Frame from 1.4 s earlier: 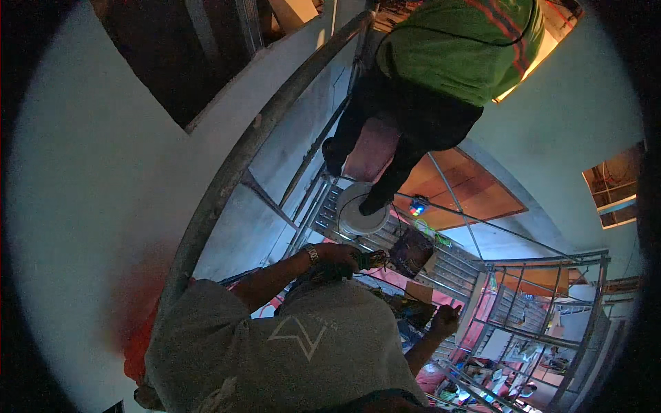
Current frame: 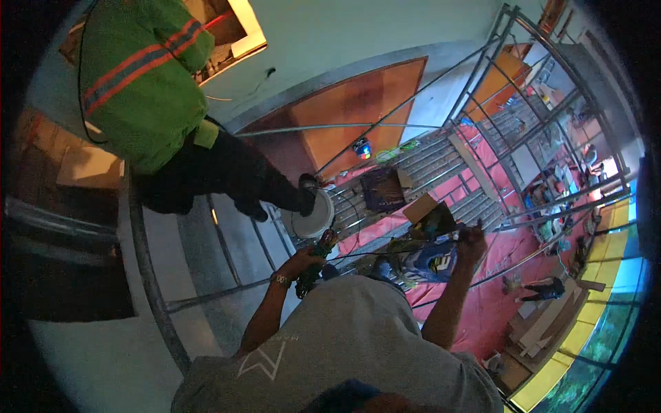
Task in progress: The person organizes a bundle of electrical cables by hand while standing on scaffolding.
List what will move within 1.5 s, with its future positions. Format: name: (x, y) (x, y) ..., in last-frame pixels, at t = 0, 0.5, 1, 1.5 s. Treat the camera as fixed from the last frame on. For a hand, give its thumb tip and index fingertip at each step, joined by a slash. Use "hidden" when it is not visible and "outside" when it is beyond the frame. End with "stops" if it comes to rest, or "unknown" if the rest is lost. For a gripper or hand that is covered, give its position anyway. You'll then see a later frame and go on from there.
coiled bundle of green and multicolored wires: (315, 263) (319, 266) (317, 251) (330, 226)
loose black cable: (460, 236) (482, 245) (489, 204) (415, 233)
left hand: (323, 259)/(323, 254) (328, 255)/(326, 251) (327, 245)/(327, 241) (329, 205)/(340, 207)
right hand: (481, 225)/(478, 215) (505, 227)/(499, 214) (493, 212)/(485, 198) (422, 242)/(408, 234)

